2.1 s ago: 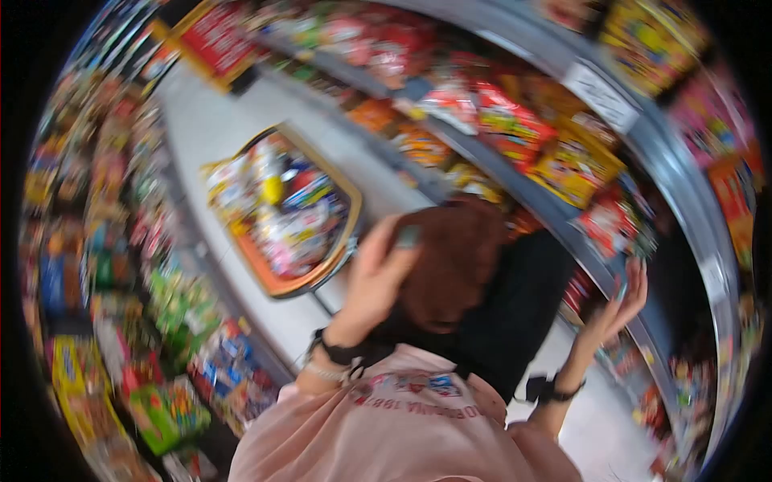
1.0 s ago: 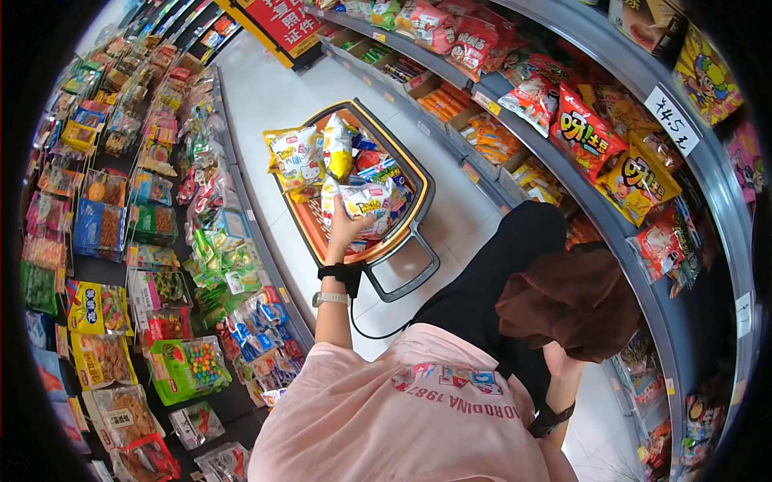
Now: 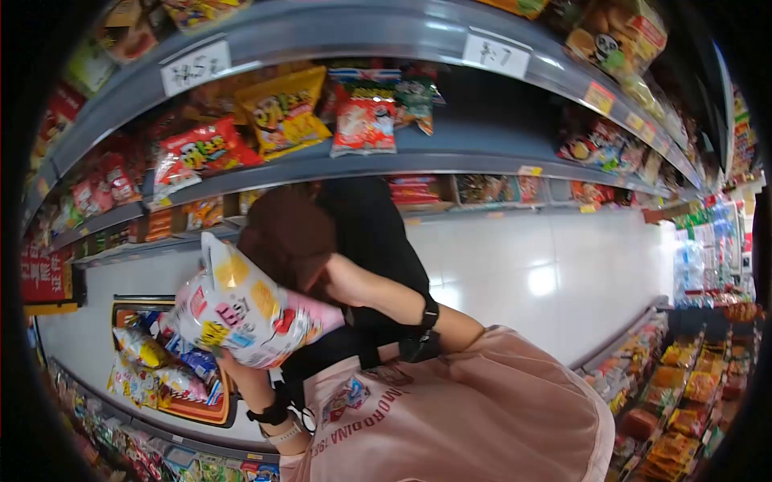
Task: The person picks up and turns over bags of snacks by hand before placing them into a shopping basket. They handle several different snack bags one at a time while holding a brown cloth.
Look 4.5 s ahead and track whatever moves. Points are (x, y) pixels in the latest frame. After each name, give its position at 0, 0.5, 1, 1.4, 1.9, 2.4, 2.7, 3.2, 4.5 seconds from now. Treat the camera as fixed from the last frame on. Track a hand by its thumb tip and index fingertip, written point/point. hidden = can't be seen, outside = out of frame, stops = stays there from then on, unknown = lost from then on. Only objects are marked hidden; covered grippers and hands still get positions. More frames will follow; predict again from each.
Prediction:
brown cloth: (287, 235) (282, 250) (316, 294) (286, 308) (278, 306) (277, 294) (299, 284) (339, 276) (320, 281)
white and pink snack bag: (247, 313) (277, 309) (444, 173) (551, 89) (552, 85) hidden hidden hidden hidden
white and pink snack bag: (181, 381) (181, 381) (181, 381) (181, 381) (181, 381) (181, 381) (181, 381) (170, 373) (257, 302)
left hand: (208, 345)/(216, 317) (276, 343)/(235, 321) (290, 326)/(260, 301) (254, 347)/(243, 325) (231, 340)/(236, 322) (255, 338)/(238, 309) (317, 348)/(267, 280) (177, 367)/(160, 390) (261, 359)/(226, 311)
right hand: (303, 255)/(284, 255) (343, 266)/(337, 211) (425, 222)/(482, 162) (535, 97)/(573, 89) (537, 87)/(562, 73) (519, 111)/(513, 89) (341, 291)/(318, 257) (386, 265)/(348, 262) (285, 240)/(265, 243)

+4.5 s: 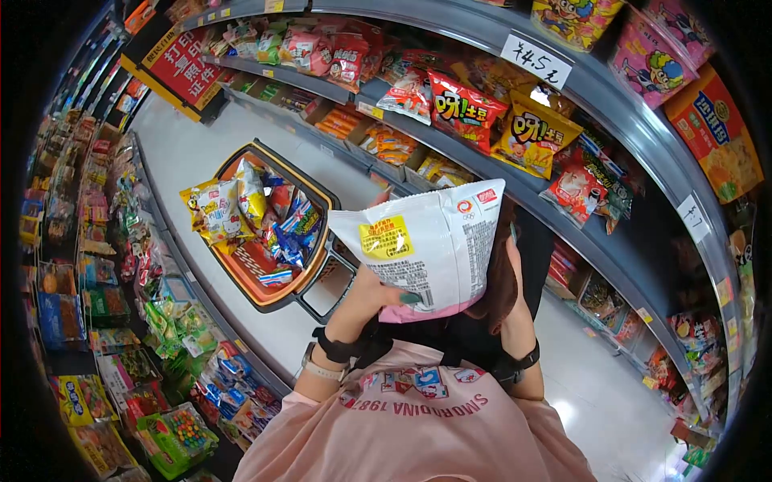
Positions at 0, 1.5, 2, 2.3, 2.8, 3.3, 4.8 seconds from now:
brown cloth: (501, 277) (335, 287) (366, 251) (404, 255) (418, 253) (400, 246) (474, 258)
white and pink snack bag: (422, 251) (438, 239) (435, 269) (469, 263) (676, 263) stops
left hand: (410, 294)/(401, 236) (340, 316)/(325, 272) (363, 273)/(358, 248) (414, 279)/(370, 238) (398, 274)/(361, 238) (380, 261)/(344, 231) (282, 219)/(257, 217)
right hand: (508, 230)/(475, 217) (452, 295)/(497, 230) (477, 286)/(489, 242) (466, 319)/(508, 248) (673, 285)/(689, 283) (679, 275)/(693, 273) (533, 283)/(497, 265)

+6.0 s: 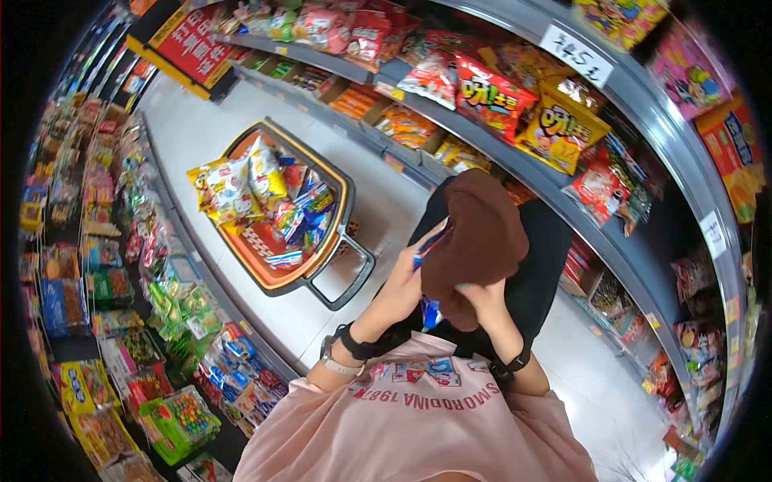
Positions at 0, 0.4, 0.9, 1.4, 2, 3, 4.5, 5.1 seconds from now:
brown cloth: (473, 241) (499, 215) (474, 209) (422, 217) (450, 243) (438, 236) (474, 271) (472, 269)
blue Lonely God snack bag: (428, 259) (447, 256) (461, 276) (458, 256) (517, 252) (669, 155) hidden hidden
blue Lonely God snack bag: (314, 200) (314, 200) (314, 200) (314, 200) (314, 200) (314, 200) (309, 200) (282, 195)
left hand: (440, 265)/(441, 229) (425, 224)/(437, 192) (442, 237)/(450, 228) (443, 233)/(408, 212) (467, 257)/(441, 232) (449, 246)/(428, 228) (309, 199)/(275, 206) (289, 199)/(281, 189)
right hand: (450, 279)/(469, 232) (496, 240)/(502, 220) (476, 290)/(476, 237) (457, 300)/(494, 230) (536, 261)/(519, 240) (678, 171)/(683, 150) (519, 282)/(497, 266) (497, 286)/(481, 271)

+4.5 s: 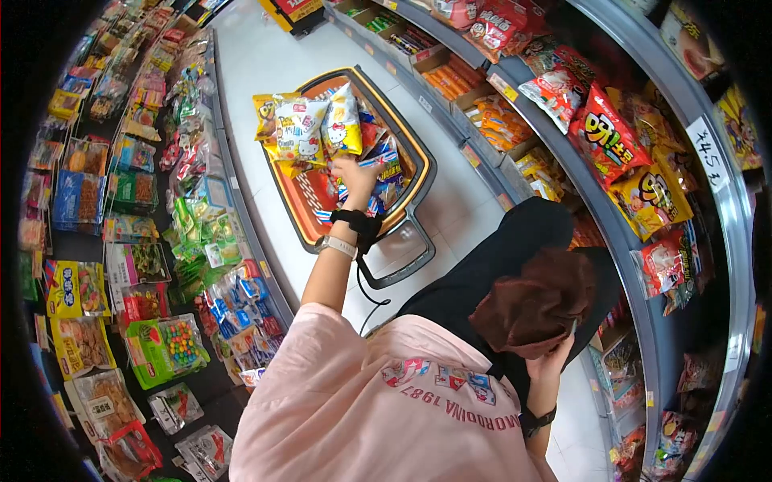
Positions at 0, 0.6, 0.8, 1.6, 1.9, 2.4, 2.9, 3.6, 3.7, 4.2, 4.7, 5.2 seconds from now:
brown cloth: (534, 301) (535, 299) (514, 283) (562, 257) (572, 248) (575, 271) (546, 310) (547, 281) (544, 276) (548, 291) (559, 303) (554, 303)
blue Lonely God snack bag: (384, 166) (367, 156) (492, 229) (520, 310) (535, 312) (542, 324) (687, 346) hidden hidden hidden hidden hidden
left hand: (382, 165)/(344, 161) (377, 163)/(369, 149) (509, 256)/(506, 212) (531, 267)/(535, 253) (544, 255)/(544, 251) (554, 275)/(549, 266) (541, 271)/(546, 268) (542, 254)/(542, 246) (543, 251)/(539, 241) (439, 194)/(441, 181) (364, 182)/(340, 175) (331, 175)/(335, 168)
right hand: (572, 327)/(555, 304) (553, 325)/(541, 304) (513, 315)/(522, 278) (583, 306)/(562, 276) (585, 326)/(602, 278) (535, 351)/(589, 309) (678, 352)/(697, 365) (698, 326)/(710, 316) (675, 319)/(690, 307) (562, 316)/(574, 292) (573, 324)/(584, 308) (567, 324)/(581, 307)

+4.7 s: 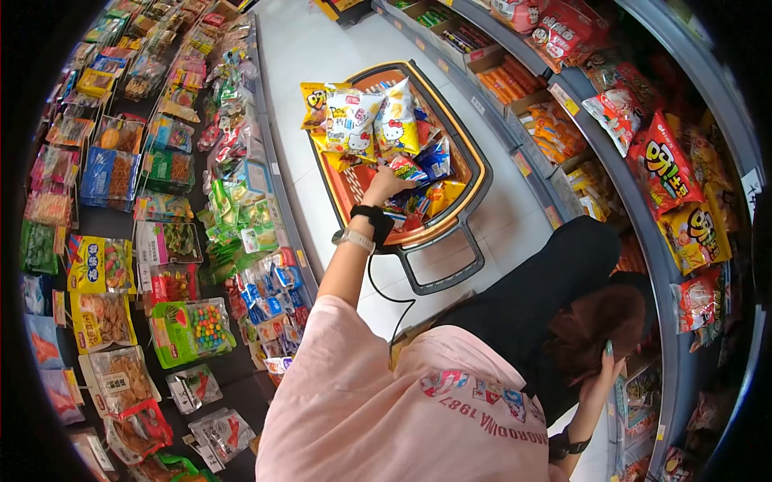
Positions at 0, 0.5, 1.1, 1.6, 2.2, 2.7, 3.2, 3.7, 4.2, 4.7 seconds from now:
brown cloth: (597, 329) (594, 330) (596, 334) (613, 348) (653, 339) (628, 356) (658, 335) (642, 294) hidden hidden
white and yellow snack bag: (351, 122) (352, 127) (362, 122) (550, 246) (616, 348) (601, 265) (614, 367) (587, 336) (626, 349) (636, 330)
left hand: (414, 183)/(390, 172) (382, 173)/(386, 166) (366, 172)/(355, 149) (531, 308)/(522, 244) (558, 371)/(600, 307) (543, 270)/(572, 265) (588, 354)/(604, 304) (541, 335)/(548, 315) (587, 310)/(599, 308) (591, 315)/(596, 295)
right hand: (608, 352)/(620, 336) (603, 353)/(617, 336) (592, 360)/(618, 337) (581, 384)/(631, 344) (670, 361)/(663, 329) (664, 365)/(656, 338) (642, 395)/(638, 359) (684, 386)/(693, 370) (729, 349)/(740, 342) unknown

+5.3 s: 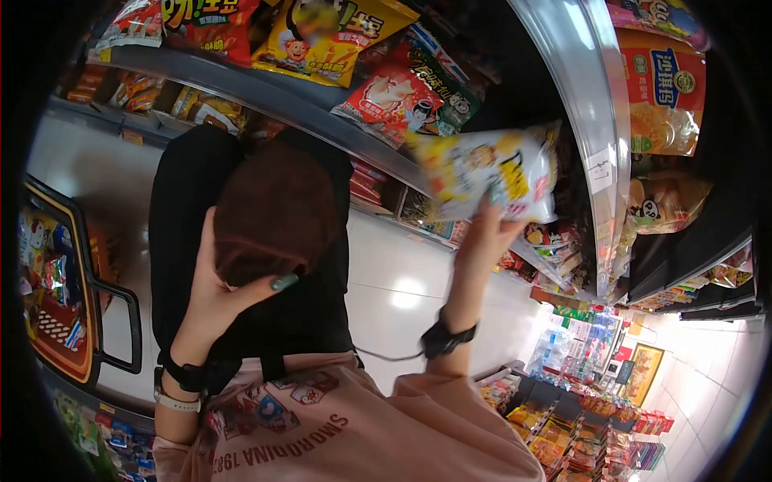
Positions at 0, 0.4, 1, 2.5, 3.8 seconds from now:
brown cloth: (277, 214) (266, 211) (261, 192) (207, 277) (153, 271)
white and yellow snack bag: (489, 172) (533, 123) (530, 105) hidden hidden
left hand: (281, 287)/(236, 194) (263, 277)/(226, 197) (250, 259)/(215, 182) (267, 396)/(207, 261) (92, 322)/(38, 301)
right hand: (486, 199)/(514, 189) (523, 119)/(554, 108) (520, 124)/(561, 117) (382, 287)/(389, 210) (178, 356)/(168, 297)

